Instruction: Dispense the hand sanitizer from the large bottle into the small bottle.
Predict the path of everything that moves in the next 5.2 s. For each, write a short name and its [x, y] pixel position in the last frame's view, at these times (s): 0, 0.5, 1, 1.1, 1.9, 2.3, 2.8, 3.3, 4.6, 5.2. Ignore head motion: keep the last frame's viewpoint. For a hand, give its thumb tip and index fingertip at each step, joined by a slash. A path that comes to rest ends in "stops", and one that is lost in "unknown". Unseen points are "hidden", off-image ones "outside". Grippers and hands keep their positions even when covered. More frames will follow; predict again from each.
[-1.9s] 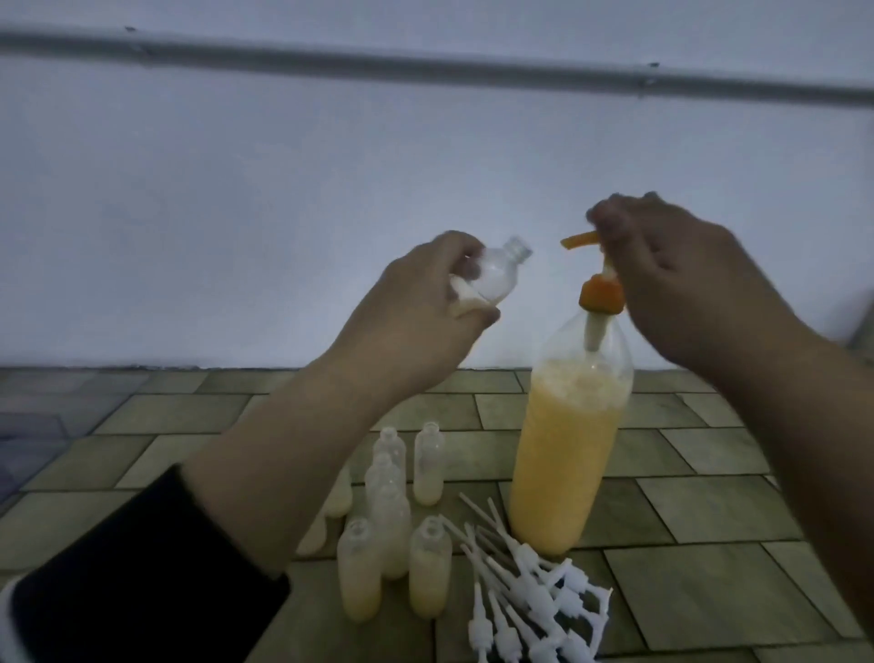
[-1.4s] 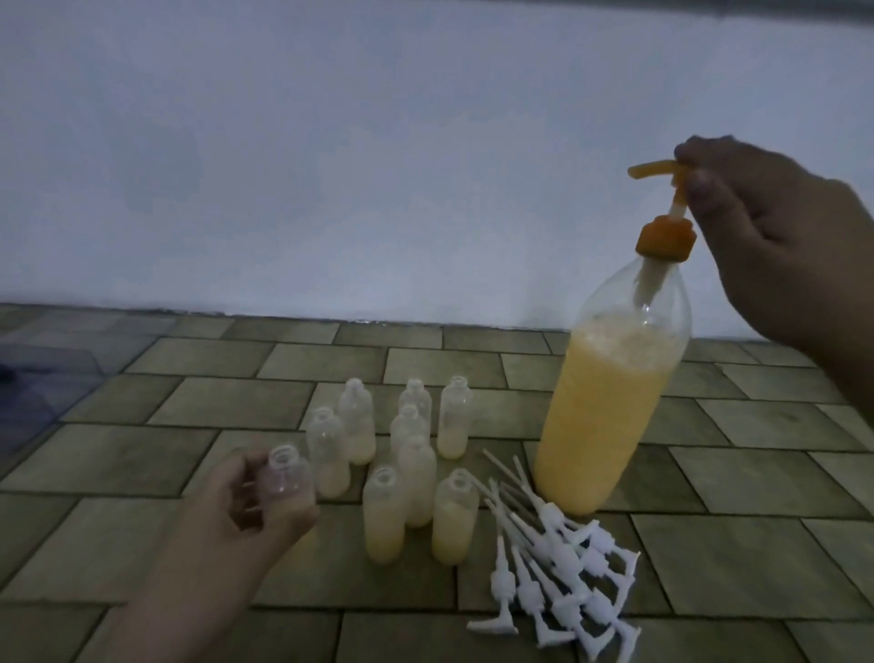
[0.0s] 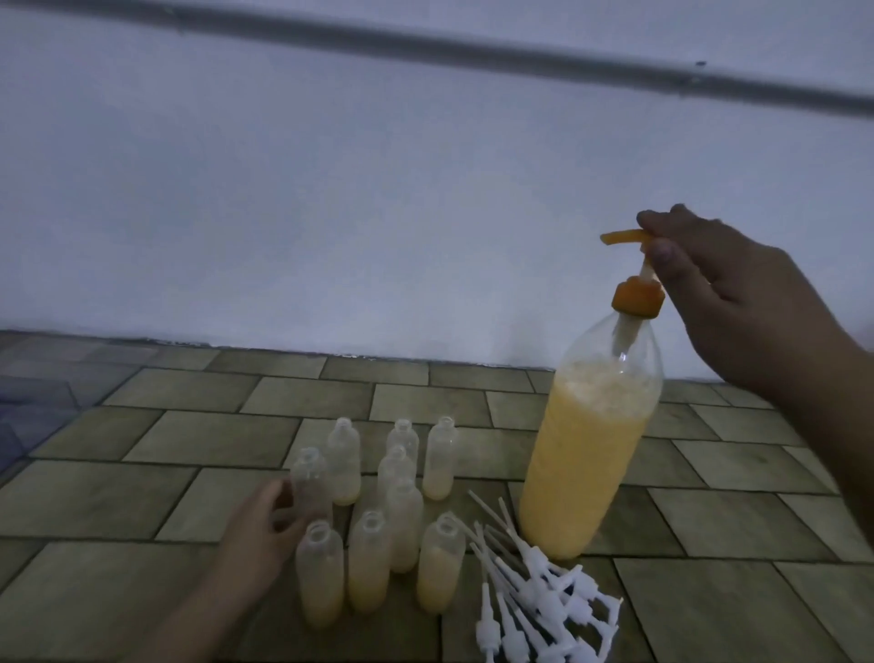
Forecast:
small clear plastic bottle: [311, 489] [458, 273] [547, 260] [555, 260] [564, 260] [568, 260] [574, 259] [573, 260] [565, 283] [570, 271]
left hand: [327, 514]/[318, 486] [457, 310]/[441, 252] [542, 292]/[535, 241] [552, 291]/[544, 238] [555, 285]/[554, 230] [568, 290]/[560, 232] [568, 286]/[568, 223] [566, 290]/[564, 226] [562, 310]/[560, 254] [569, 299]/[564, 244]
right hand: [663, 241]/[640, 206] [660, 247]/[632, 210] [666, 252]/[637, 214] [654, 252]/[632, 212] [661, 235]/[621, 226] [668, 235]/[623, 234] [659, 251]/[638, 220] [655, 246]/[628, 226] [631, 270]/[619, 252] [661, 245]/[624, 238]

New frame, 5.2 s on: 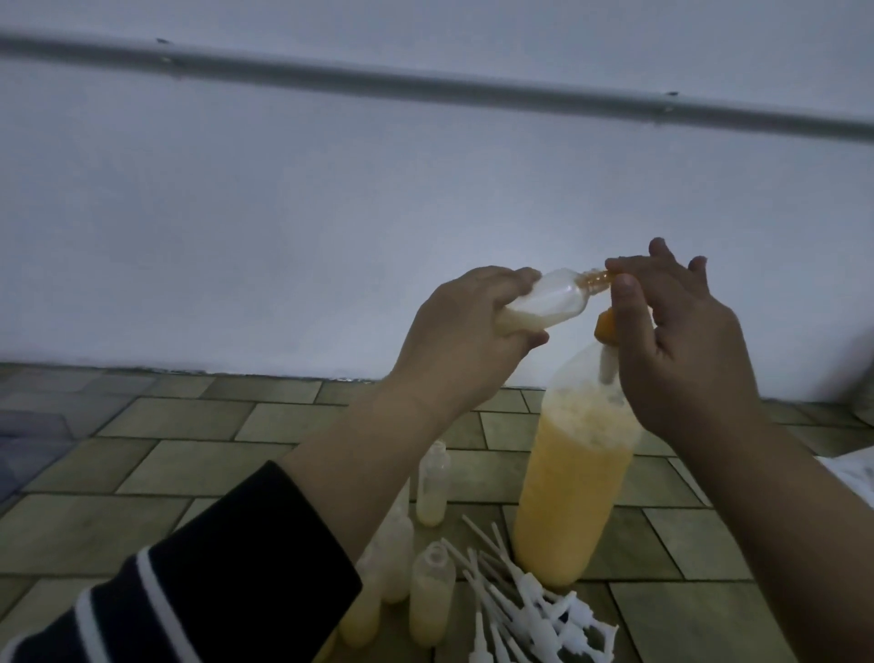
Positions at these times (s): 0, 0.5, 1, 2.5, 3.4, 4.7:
small clear plastic bottle: [544, 303] [546, 300] [545, 306] [280, 493] [295, 544] [299, 539]
left hand: [546, 328]/[541, 274] [549, 329]/[540, 272] [548, 337]/[537, 284] [306, 506]/[292, 475] [308, 558]/[307, 524] [332, 511]/[346, 468]
right hand: [628, 278]/[598, 268] [631, 284]/[603, 262] [614, 292]/[593, 286] [620, 270]/[607, 252] [630, 265]/[602, 258] [629, 272]/[607, 256]

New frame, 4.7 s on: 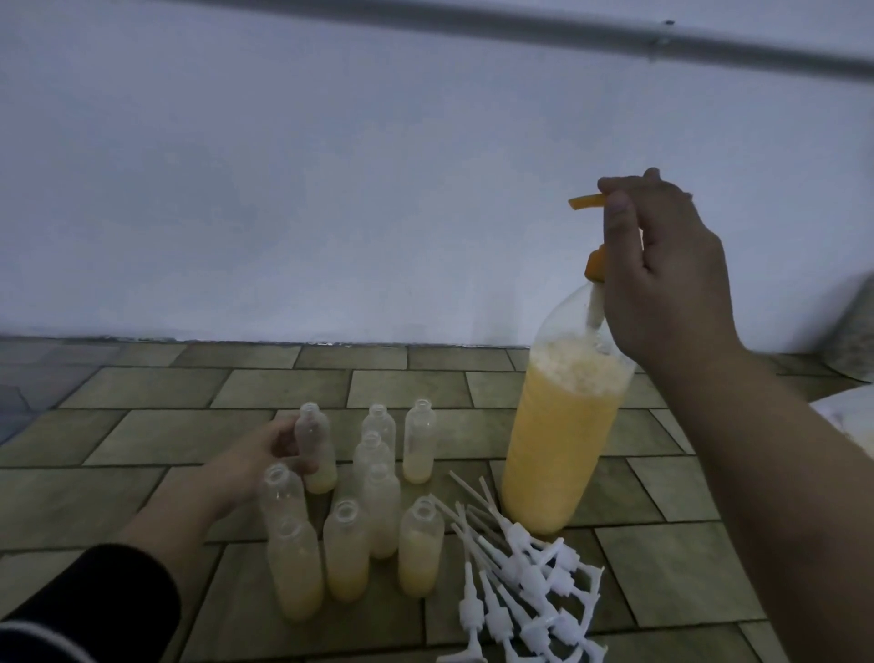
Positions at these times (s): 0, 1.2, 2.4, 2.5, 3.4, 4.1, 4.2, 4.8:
small clear plastic bottle: [315, 448] [510, 243] [536, 236] [530, 251] [539, 241] [533, 255] [533, 245] [540, 241]
left hand: [316, 472]/[328, 429] [519, 266]/[511, 205] [540, 260]/[545, 201] [536, 269]/[540, 213] [545, 267]/[547, 205] [536, 277]/[537, 216] [536, 267]/[538, 206] [538, 264]/[545, 207]
right hand: [626, 201]/[602, 188] [626, 200]/[598, 182] [618, 210]/[595, 201] [610, 222]/[589, 214] [624, 206]/[598, 200] [608, 222]/[583, 216] [611, 204]/[582, 211] [613, 208]/[595, 195]

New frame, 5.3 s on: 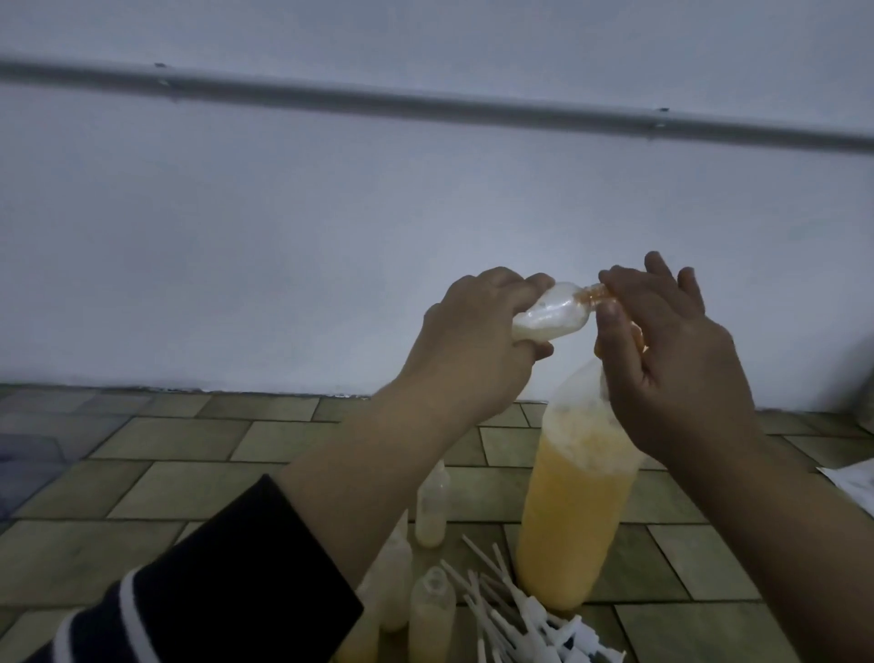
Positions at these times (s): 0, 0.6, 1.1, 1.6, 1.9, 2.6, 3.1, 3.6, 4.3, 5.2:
small clear plastic bottle: [549, 314] [557, 315] [561, 314] [562, 322] [562, 326] [572, 340] [572, 325] [407, 399] [263, 489] [334, 546]
left hand: [546, 336]/[553, 282] [550, 340]/[551, 285] [552, 338]/[551, 283] [548, 342]/[549, 287] [556, 349]/[556, 291] [556, 357]/[554, 296] [542, 339]/[539, 281] [395, 394]/[375, 351] [287, 463]/[265, 429] [337, 542]/[339, 488]
right hand: [611, 302]/[599, 278] [615, 293]/[602, 276] [616, 290]/[604, 271] [616, 298]/[600, 277] [628, 306]/[609, 281] [623, 313]/[602, 295] [626, 271]/[596, 276] [623, 294]/[608, 269] [618, 297]/[620, 268] [628, 289]/[623, 265]

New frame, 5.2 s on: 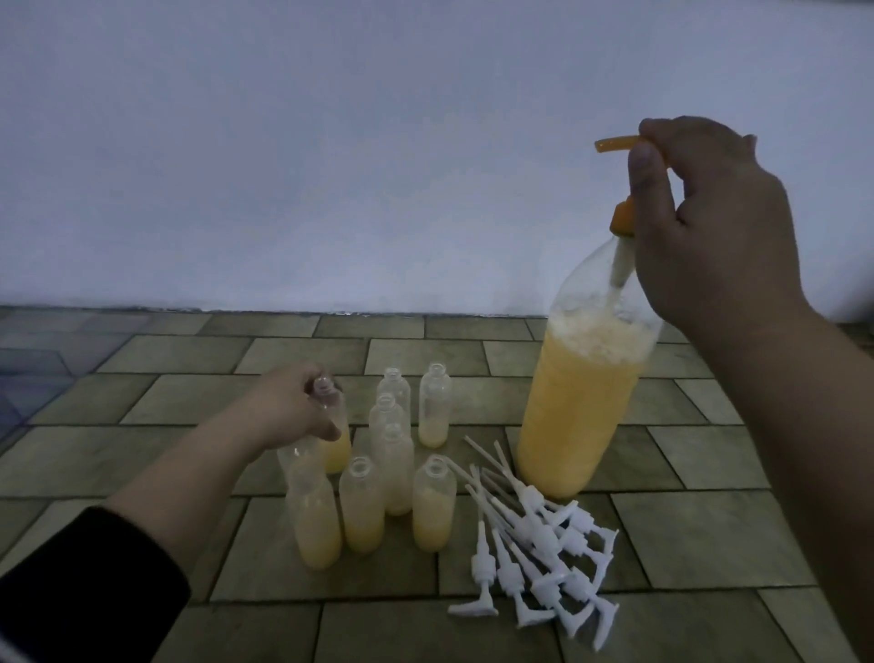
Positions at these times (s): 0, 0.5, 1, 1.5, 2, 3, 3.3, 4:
small clear plastic bottle: [329, 425] [339, 433] [330, 449] stops
small clear plastic bottle: [395, 469] [395, 469] [395, 469] [395, 469] [395, 469] [398, 470] [421, 409] [442, 253]
left hand: [340, 438]/[340, 390] [346, 444]/[358, 399] [368, 413]/[384, 366] [392, 444]/[392, 400] [373, 439]/[386, 382] [415, 459]/[433, 432] [430, 394]/[443, 366] [433, 193]/[455, 213]

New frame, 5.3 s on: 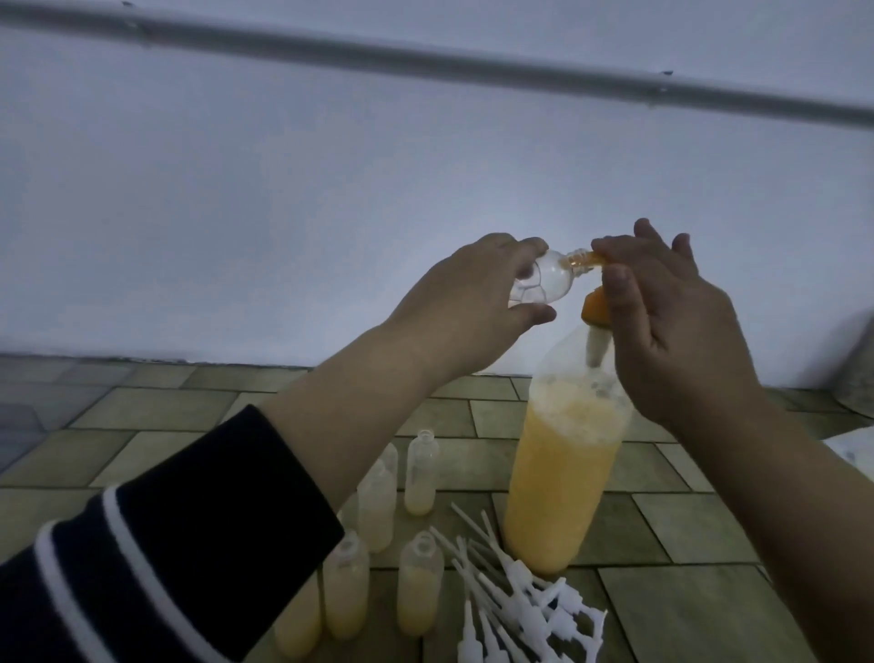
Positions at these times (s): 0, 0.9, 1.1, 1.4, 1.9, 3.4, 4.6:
small clear plastic bottle: [537, 280] [549, 293] [559, 276] [551, 291] [554, 296] [561, 298] [561, 289]
left hand: [559, 301]/[553, 242] [566, 320]/[558, 273] [575, 301]/[568, 259] [570, 313]/[566, 277] [571, 320]/[565, 274] [579, 319]/[575, 274] [578, 308]/[562, 269]
right hand: [614, 262]/[589, 246] [619, 275]/[589, 267] [633, 257]/[605, 243] [621, 274]/[593, 262] [628, 280]/[602, 261] [622, 286]/[609, 259] [622, 264]/[600, 263]

